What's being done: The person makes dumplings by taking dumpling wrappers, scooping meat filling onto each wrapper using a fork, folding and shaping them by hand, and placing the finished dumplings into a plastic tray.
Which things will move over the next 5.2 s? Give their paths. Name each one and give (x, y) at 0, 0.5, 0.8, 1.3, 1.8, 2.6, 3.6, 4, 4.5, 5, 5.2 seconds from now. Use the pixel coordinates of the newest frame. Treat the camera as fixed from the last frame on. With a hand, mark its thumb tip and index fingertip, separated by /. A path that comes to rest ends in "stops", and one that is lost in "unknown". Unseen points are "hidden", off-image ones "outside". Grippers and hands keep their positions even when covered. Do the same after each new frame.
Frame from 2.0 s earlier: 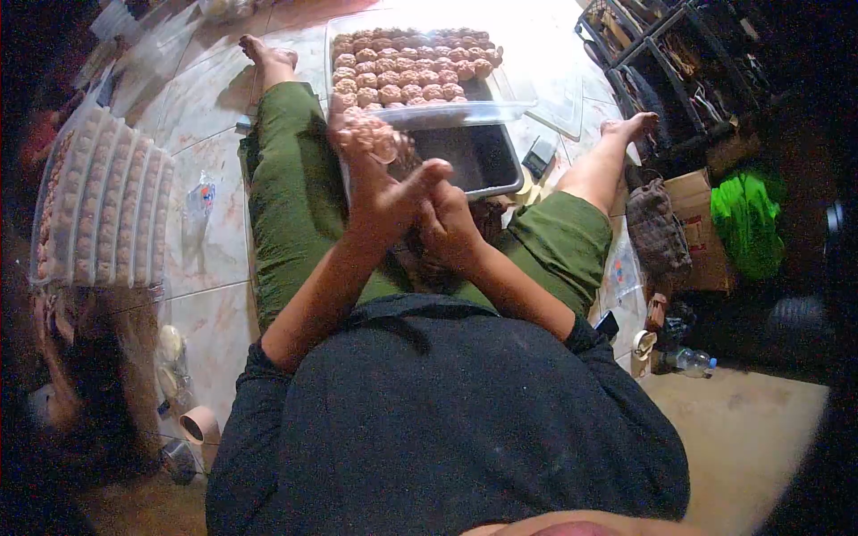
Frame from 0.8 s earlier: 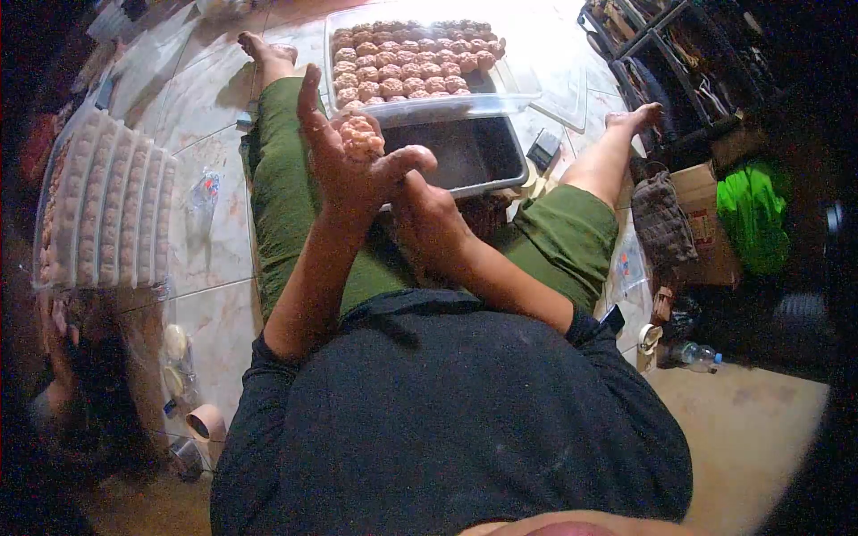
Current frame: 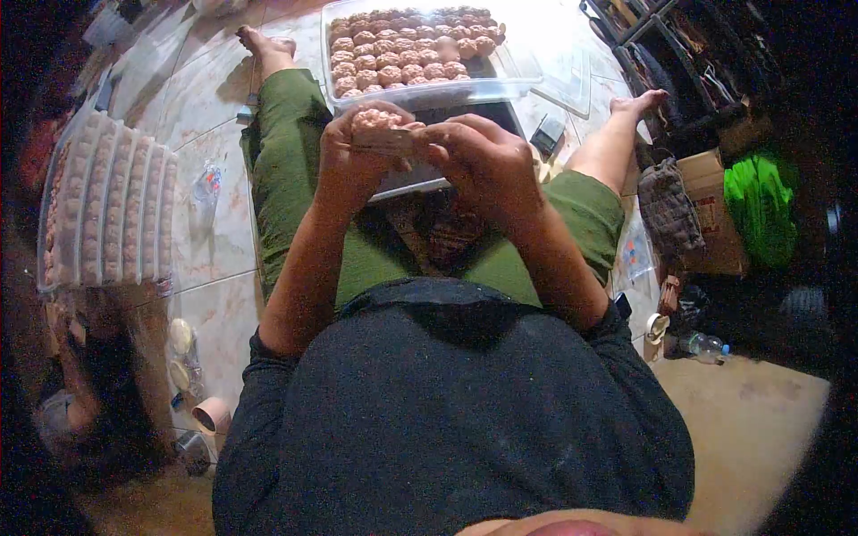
open-top meat dumpling: (377, 126) (388, 134) (381, 127) (378, 139) (381, 130) (400, 138) (381, 141) (383, 157) (371, 159) (381, 162) (380, 155)
metal fork: (406, 135) (425, 136) (471, 91) (514, 163) (416, 142) (446, 150) (445, 121) (422, 162) (417, 153) (418, 155) (407, 163)
left hand: (408, 133)/(403, 115) (401, 123)/(393, 123) (406, 138)/(391, 120) (409, 139)/(393, 94) (418, 149)/(402, 139) (423, 147)/(340, 79) (417, 164)/(338, 88) (409, 161)/(407, 152) (409, 168)/(391, 132) (405, 167)/(395, 140) (407, 167)/(398, 151)
right hand: (434, 149)/(433, 131) (454, 143)/(451, 132) (494, 105)/(490, 90) (538, 177)/(529, 168) (456, 162)/(434, 142) (473, 178)/(465, 145) (471, 150)/(463, 128) (449, 172)/(439, 160) (454, 163)/(446, 153) (443, 173)/(432, 161) (442, 176)/(425, 164)

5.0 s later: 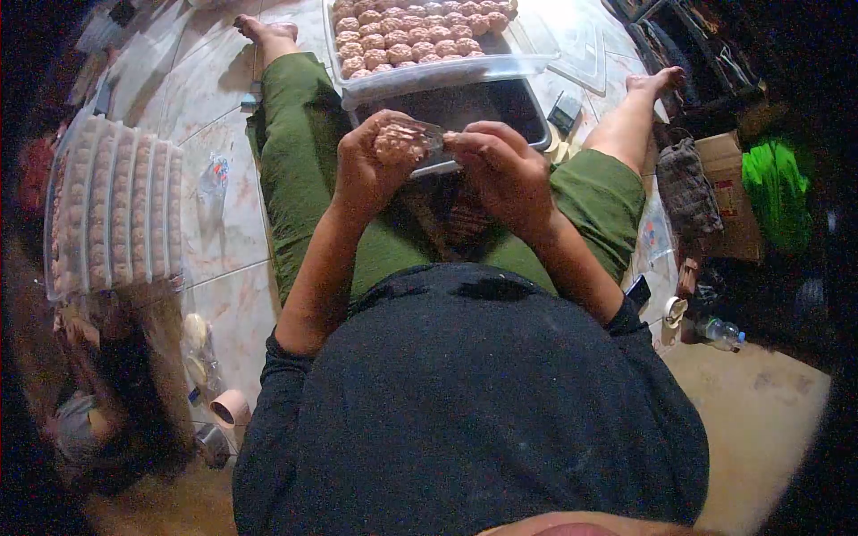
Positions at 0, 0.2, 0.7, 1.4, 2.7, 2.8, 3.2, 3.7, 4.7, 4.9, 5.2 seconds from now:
open-top meat dumpling: (397, 145) (395, 138) (383, 126) (390, 147) (372, 128) (370, 134) (360, 132) (359, 141) (357, 139) (359, 141) (350, 129)
metal fork: (437, 137) (425, 146) (461, 103) (427, 128) (475, 93) (499, 98) (474, 105) (394, 154) (389, 154) (400, 134) (423, 121)
left hand: (422, 149)/(410, 121) (426, 150)/(415, 132) (426, 145)/(361, 75) (416, 155)/(400, 132) (410, 142)/(349, 79) (408, 141)/(349, 81) (395, 134)/(368, 97) (383, 139)/(373, 134) (379, 135)/(373, 131) (384, 140)/(370, 131) (384, 142)/(346, 88)
right hand: (464, 155)/(453, 143) (464, 158)/(446, 146) (495, 128)/(484, 117) (465, 147)/(444, 133) (496, 107)/(489, 96) (515, 113)/(509, 102) (490, 103)/(481, 94) (405, 140)/(394, 127) (398, 145)/(393, 134) (404, 124)/(398, 113) (428, 117)/(425, 110)

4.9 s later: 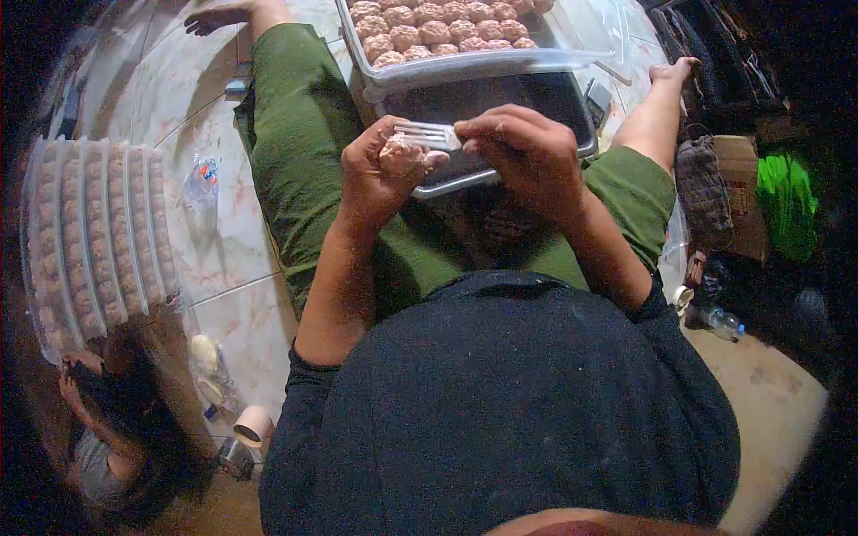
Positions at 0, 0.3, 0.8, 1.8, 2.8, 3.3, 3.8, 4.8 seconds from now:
open-top meat dumpling: (402, 153) (393, 139) (408, 154) (566, 67) (558, 6) stops
metal fork: (441, 135) (463, 117) (428, 160) (510, 130) stops
left hand: (442, 158)/(420, 142) (444, 162)/(387, 83) (446, 158)/(429, 133) (441, 148)/(433, 136) (429, 131)/(425, 96) (411, 131)/(409, 97) (483, 147)/(495, 135) (509, 167)/(504, 131)
right hand: (475, 143)/(468, 129) (496, 130)/(490, 119) (467, 162)/(461, 151) (568, 86)/(565, 20) (577, 5)/outside (568, 23)/(556, 13) (581, 123)/(583, 112) (533, 146)/(536, 134)

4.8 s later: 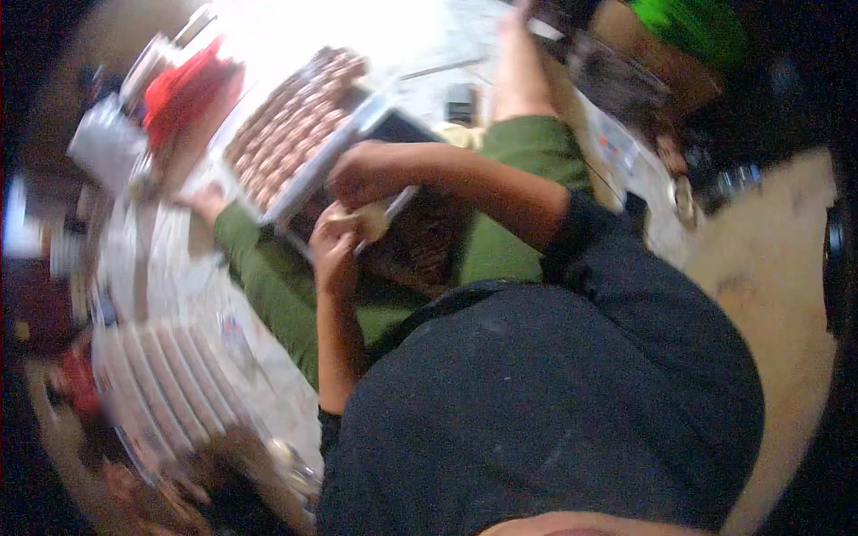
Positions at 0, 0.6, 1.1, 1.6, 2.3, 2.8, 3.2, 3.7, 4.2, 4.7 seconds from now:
metal fork: (388, 184) (388, 184) (359, 199) (328, 216) (366, 55) (356, 54) (355, 62) hidden hidden hidden
round dumpling wrapper: (367, 222) (285, 251) (277, 245) (274, 248) (280, 246) (278, 247) (281, 244) (284, 241) (276, 246) (270, 248)
left hand: (354, 224)/(341, 203) (289, 257)/(278, 236) (267, 245)/(264, 225) (266, 251)/(266, 230) (273, 250)/(274, 229) (272, 249)/(273, 228) (272, 248)/(274, 226) (273, 245)/(275, 222) (254, 251)/(263, 232) (249, 254)/(259, 233)
right hand: (347, 203)/(346, 194) (306, 190)/(308, 180) (363, 189)/(367, 186) (335, 202)/(336, 202) (372, 52)/(376, 53) (363, 48)/(368, 50) (360, 54)/(370, 54) (360, 52)/(366, 55) (378, 186)/(379, 183) (341, 195)/(341, 191)

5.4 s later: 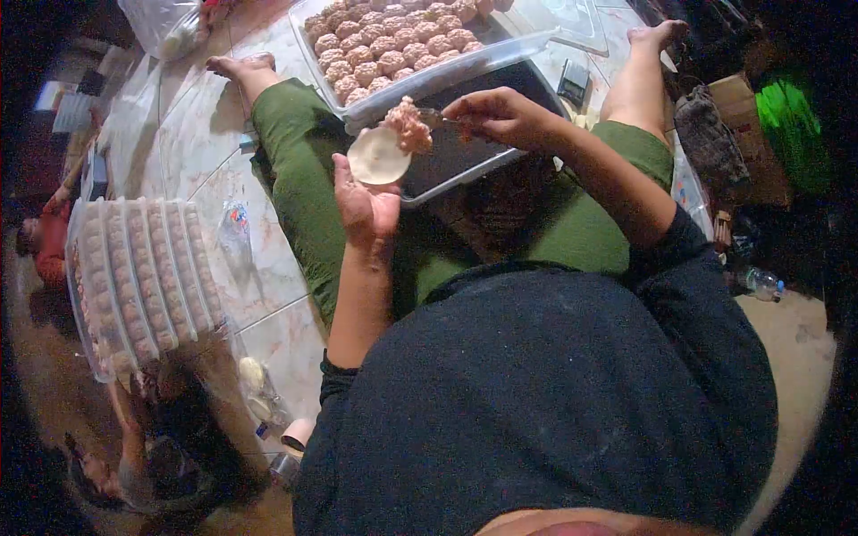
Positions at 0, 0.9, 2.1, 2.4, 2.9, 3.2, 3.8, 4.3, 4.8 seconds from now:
metal fork: (434, 115) (454, 159) (413, 141) (413, 141) (413, 142) (413, 143) (475, 160) (501, 151) (479, 171)
round dumpling wrapper: (379, 155) (431, 152) (372, 163) (335, 161) (325, 158) (333, 173) (428, 160) (432, 168) (432, 166)
left hand: (333, 154)/(367, 129) (366, 143)/(424, 110) (286, 180)/(366, 128) (268, 186)/(325, 137) (263, 184)/(316, 140) (267, 198)/(322, 149) (418, 150)/(418, 117) (400, 162)/(422, 122) (377, 152)/(418, 121)
right hand: (462, 128)/(443, 120) (493, 165)/(473, 158) (456, 138)/(449, 135) (478, 85)/(479, 95) (417, 111)/(417, 107) (441, 150)/(427, 147) (540, 176)/(498, 156) (559, 161)/(519, 147) (528, 178)/(492, 167)

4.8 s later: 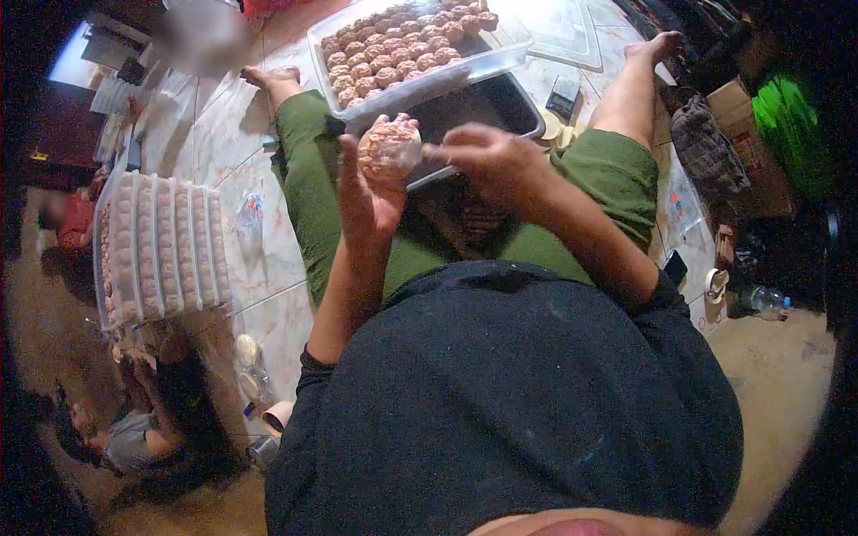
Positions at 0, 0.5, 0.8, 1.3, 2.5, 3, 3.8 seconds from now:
metal fork: (424, 153) (432, 142) (422, 138) hidden hidden (415, 124) (419, 117)
round dumpling wrapper: (390, 151) (395, 161) (410, 160) (432, 181) (372, 154) (345, 145) (342, 158)
left hand: (344, 137)/(383, 117) (311, 145)/(395, 121) (313, 149)/(397, 120) (358, 142)/(422, 127) (425, 150)/(358, 78) (402, 136)/(319, 99) (402, 141)/(283, 100)
right hand: (470, 159)/(433, 148) (478, 149)/(448, 141) (476, 150)/(443, 142) (451, 148)/(442, 145) (419, 157)/(407, 146) (414, 155)/(400, 151) (407, 149)/(397, 161)

